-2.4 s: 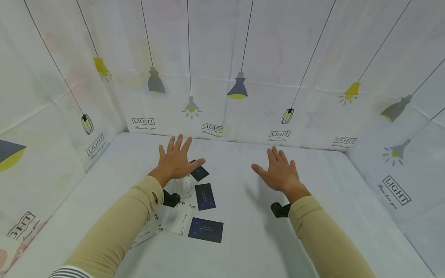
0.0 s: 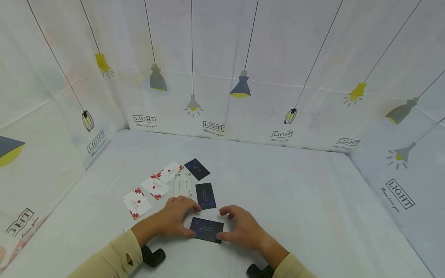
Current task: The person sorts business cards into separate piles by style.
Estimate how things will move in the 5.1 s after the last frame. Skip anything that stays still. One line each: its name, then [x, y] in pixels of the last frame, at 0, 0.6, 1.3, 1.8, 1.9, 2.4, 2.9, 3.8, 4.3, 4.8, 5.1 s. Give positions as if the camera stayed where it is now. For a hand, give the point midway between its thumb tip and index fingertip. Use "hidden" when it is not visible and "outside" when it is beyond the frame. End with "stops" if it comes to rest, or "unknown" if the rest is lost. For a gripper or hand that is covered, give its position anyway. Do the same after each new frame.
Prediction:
dark blue business card: [207, 230] [207, 228] [208, 227] [213, 220] [214, 218] [219, 210] [222, 203] [228, 189] [232, 183] [235, 177] [234, 175]
left hand: [205, 220] [205, 222] [206, 220] [208, 215] [209, 213] [213, 209] [216, 201] [223, 187] [227, 181] [230, 175] [230, 173]
right hand: [224, 220] [223, 224] [225, 223] [228, 217] [229, 215] [232, 209] [237, 203] [244, 190] [248, 184] [250, 177] [250, 175]

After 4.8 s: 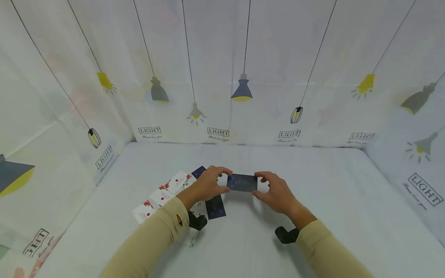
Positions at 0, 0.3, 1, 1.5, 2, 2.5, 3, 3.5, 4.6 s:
dark blue business card: [242, 183] [242, 181] [242, 178] [241, 175] stops
left hand: [237, 181] [237, 179] [238, 176] [237, 173] stops
right hand: [258, 182] [258, 179] [258, 177] [256, 174] stops

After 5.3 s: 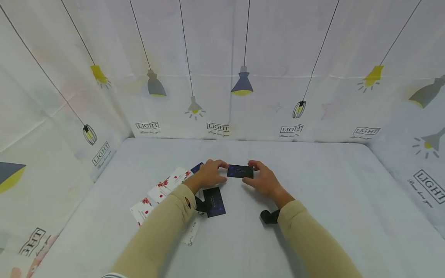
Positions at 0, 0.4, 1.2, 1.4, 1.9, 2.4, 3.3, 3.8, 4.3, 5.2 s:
dark blue business card: [215, 202] [215, 202] [214, 202] [214, 203] [220, 202] [223, 202] [223, 200] [223, 205] stops
left hand: [233, 173] [226, 179] [217, 190] [217, 191] [215, 193] [216, 196] [217, 196] [218, 192] [222, 200] [223, 202]
right hand: [251, 170] [247, 178] [226, 199] [227, 199] [238, 191] [236, 195] stops

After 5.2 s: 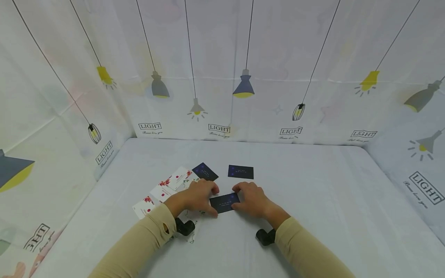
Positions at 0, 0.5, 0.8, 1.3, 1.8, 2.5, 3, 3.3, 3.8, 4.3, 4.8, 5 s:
dark blue business card: [225, 203] [225, 202] [227, 196] [227, 198] [227, 198] [229, 189] [235, 181] [238, 177] [241, 173] stops
left hand: [224, 201] [223, 199] [222, 197] [224, 195] [225, 194] [228, 186] [233, 179] [235, 175] [237, 172] stops
right hand: [238, 196] [238, 197] [238, 197] [238, 197] [238, 196] [243, 189] [249, 180] [252, 176] [255, 172] stops

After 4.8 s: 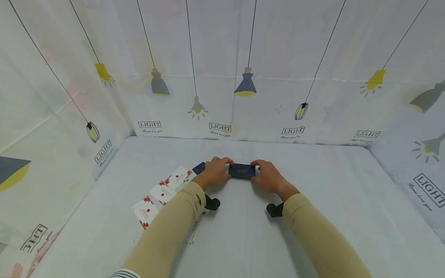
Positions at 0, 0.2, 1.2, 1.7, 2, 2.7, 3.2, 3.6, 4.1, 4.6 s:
dark blue business card: [200, 168] [200, 168] [200, 168] [200, 168] [200, 168] [200, 168] [208, 174] stops
left hand: [238, 169] [238, 169] [237, 169] [237, 169] [237, 169] [222, 167] [212, 166] [207, 167] [206, 169] [209, 170]
right hand: [257, 170] [257, 170] [256, 170] [257, 170] [257, 170] [252, 169] [235, 172] [222, 176] stops

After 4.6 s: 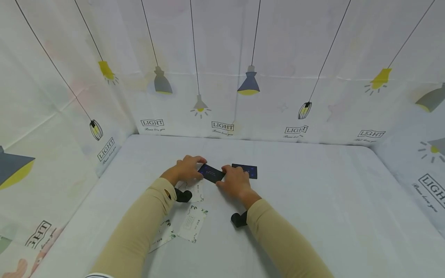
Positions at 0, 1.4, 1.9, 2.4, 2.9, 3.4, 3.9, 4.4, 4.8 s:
dark blue business card: [211, 174] [212, 173] [211, 175] [215, 171] [224, 169] [238, 170] [246, 169] stops
left hand: [211, 169] [209, 168] [208, 169] [211, 166] [220, 166] [233, 166] [238, 166] stops
right hand: [225, 174] [226, 174] [225, 175] [228, 172] [239, 170] [253, 169] [259, 168] stops

